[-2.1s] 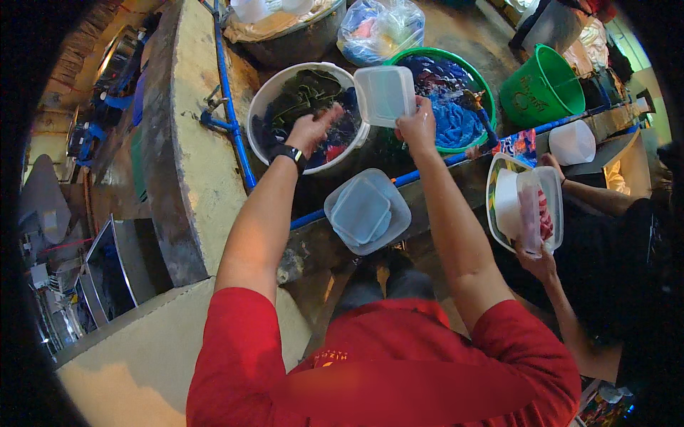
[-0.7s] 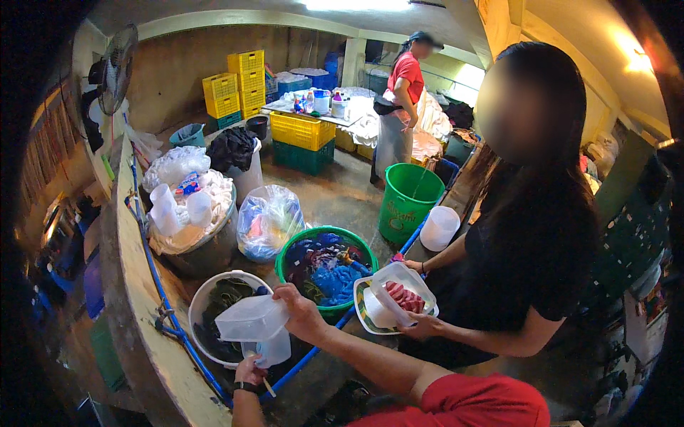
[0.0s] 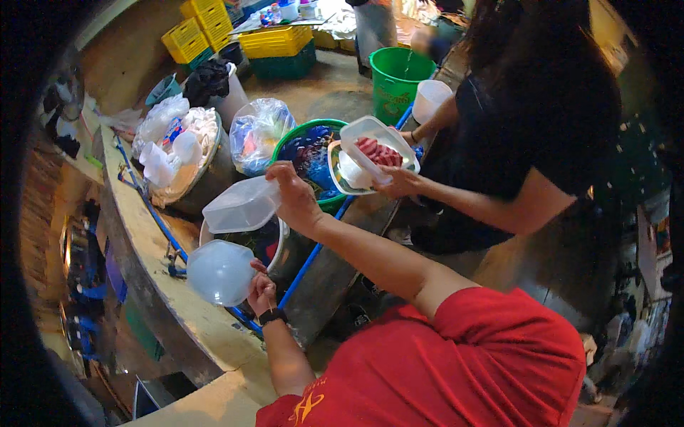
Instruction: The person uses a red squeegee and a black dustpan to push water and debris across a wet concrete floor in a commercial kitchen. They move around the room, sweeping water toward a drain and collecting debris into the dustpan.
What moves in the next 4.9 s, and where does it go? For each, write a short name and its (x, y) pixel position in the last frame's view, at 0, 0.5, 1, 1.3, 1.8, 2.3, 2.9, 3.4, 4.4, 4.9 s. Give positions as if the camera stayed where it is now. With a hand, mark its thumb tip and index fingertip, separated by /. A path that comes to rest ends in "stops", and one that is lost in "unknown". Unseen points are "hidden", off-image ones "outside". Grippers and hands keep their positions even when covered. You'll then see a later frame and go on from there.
small clear plastic food container: (242, 205) (340, 267) (485, 302) (556, 316) (557, 322) (589, 327) (600, 363) (613, 380) hidden hidden
large clear plastic food container with lids inside: (222, 272) (254, 251) (407, 284) (508, 302) (545, 319) (567, 322) (584, 355) (604, 373) hidden hidden
metal spoon: (276, 303) (273, 307) hidden hidden hidden hidden (583, 336) (612, 352) hidden hidden
left hand: (248, 275)/(253, 259) (263, 280)/(265, 272) (387, 286)/(384, 272) (496, 294)/(497, 280) (546, 309)/(543, 298) (573, 312)/(573, 305) (596, 346)/(594, 340) (614, 367)/(612, 366) unknown
right hand: (275, 195)/(272, 176) (374, 267)/(371, 251) (489, 322)/(490, 319) (551, 338)/(557, 337) (549, 338)/(564, 335) (585, 336)/(595, 340) (593, 370)/(602, 373) (609, 388)/(615, 389) unknown

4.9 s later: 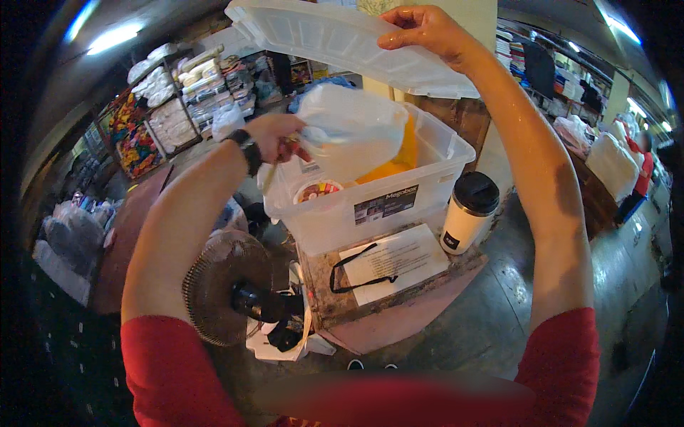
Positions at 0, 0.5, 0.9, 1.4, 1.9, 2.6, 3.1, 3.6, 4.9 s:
small clear plastic food container: (347, 111) (396, 162) (396, 162) (396, 162) (396, 162) hidden hidden hidden hidden
large clear plastic food container with lids inside: (351, 139) (398, 175) (398, 175) (398, 175) (398, 175) hidden hidden hidden hidden
metal spoon: (271, 174) hidden hidden hidden (310, 154) (221, 386) (185, 409) (147, 393) (140, 379)
translucent storage box lid: (347, 45) (374, 55) (361, 60) (358, 61) (339, 78) (336, 141) (366, 138) hidden hidden
black chair: hidden hidden hidden hidden hidden hidden (155, 397) (155, 397) (158, 359)
left hand: (310, 126)/(312, 135) (361, 125)/(348, 137) (396, 132)/(394, 131) (379, 147)/(383, 147) (280, 167)/(278, 166) (229, 400)/(230, 397) (195, 420)/(198, 420) (156, 403)/(158, 401) (137, 377)/(142, 379)
right hand: (383, 47)/(374, 28) (407, 59)/(401, 39) (394, 66)/(386, 46) (394, 72)/(388, 50) (396, 97)/(388, 72) (421, 166)/(410, 145) (438, 134)/(429, 125) (91, 218)/(91, 209) (157, 343)/(156, 350)

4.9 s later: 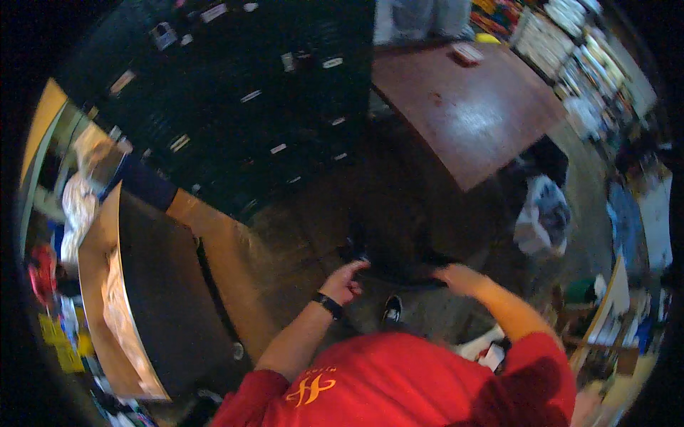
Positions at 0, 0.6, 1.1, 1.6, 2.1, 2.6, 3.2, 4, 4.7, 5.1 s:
metal spoon: (362, 263) (441, 232) (302, 259) (201, 272) (265, 258) (261, 226) hidden hidden hidden hidden
black chair: (392, 240) (475, 218) (429, 189) (429, 189) (429, 189) (429, 189) (429, 189) hidden hidden hidden
dark green locker door: (280, 153) (280, 153) (280, 153) (276, 156) (275, 154) (303, 156) (325, 146) (317, 151) (318, 128) (287, 148)
left hand: (363, 260)/(363, 264) (458, 235)/(456, 242) (384, 201)/(388, 204) (216, 274)/(217, 275) (269, 265)/(273, 268) (265, 237)/(268, 236) (265, 160)/(268, 161) (315, 241)/(307, 236) (332, 386)/(332, 387) (265, 346)/(266, 346)
right hand: (448, 283)/(432, 275) (530, 222)/(532, 211) (407, 248)/(408, 247) (250, 170)/(260, 168) (266, 162)/(268, 164) (311, 165)/(311, 165) (346, 147)/(344, 147) (334, 157)/(332, 155) (299, 140)/(295, 144) (279, 164)/(281, 164)

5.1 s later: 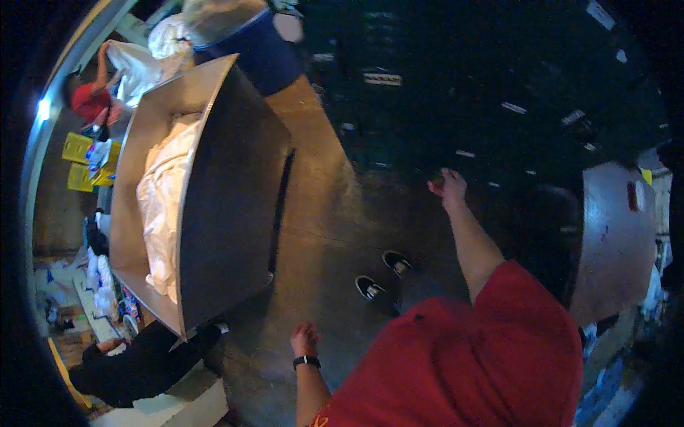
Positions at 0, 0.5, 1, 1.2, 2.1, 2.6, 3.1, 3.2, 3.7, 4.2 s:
left hand: (307, 325)/(307, 323) (335, 344)/(335, 342) (322, 336)/(323, 335) (328, 341)/(328, 339) (332, 324)/(331, 323) (366, 387)/(365, 387) (321, 398)/(323, 394) (309, 393)/(311, 389) (263, 373)/(265, 372) (241, 374)/(244, 374)
right hand: (443, 170)/(443, 170) (439, 148)/(438, 150) (436, 145)/(432, 145) (435, 147)/(433, 147) (440, 157)/(437, 157) (336, 246)/(339, 249) (196, 324)/(190, 315) (181, 322)/(171, 310) (182, 318)/(169, 299) (183, 306)/(166, 296)

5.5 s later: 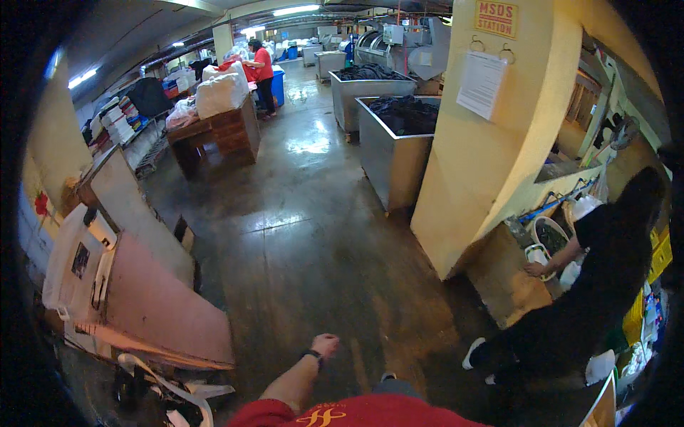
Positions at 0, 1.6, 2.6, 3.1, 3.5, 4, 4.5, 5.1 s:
left hand: (338, 340)/(339, 341) (271, 178)/(271, 180) (275, 122)/(276, 124) (281, 104)/(282, 106) (289, 98)/(288, 99) (292, 92)/(291, 94) (311, 83)/(311, 84) (331, 81)/(331, 82)
right hand: (445, 402)/(450, 397) (323, 152)/(325, 155) (317, 120)/(318, 120) (315, 104)/(316, 104) (322, 107)/(323, 109) (319, 85)/(319, 86) (336, 93)/(336, 94) (367, 73)/(368, 74)

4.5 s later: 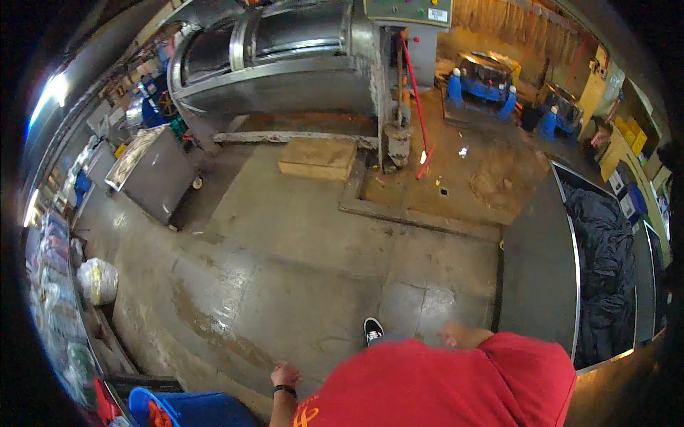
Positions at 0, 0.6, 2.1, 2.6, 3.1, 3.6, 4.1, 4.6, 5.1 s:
left hand: (296, 373)/(295, 371) (284, 277)/(284, 277) (339, 133)/(339, 138) (389, 136)/(387, 139) (435, 128)/(434, 131) (497, 120)/(498, 121) (507, 122)/(504, 122) (557, 128)/(556, 130) (560, 129)/(559, 129)
right hand: (438, 333)/(440, 335) (386, 167)/(390, 168) (387, 63)/(393, 65) (464, 102)/(468, 107) (493, 124)/(493, 127) (526, 185)/(526, 185) (558, 163)/(558, 164) (582, 166)/(581, 166) (593, 165)/(593, 165)

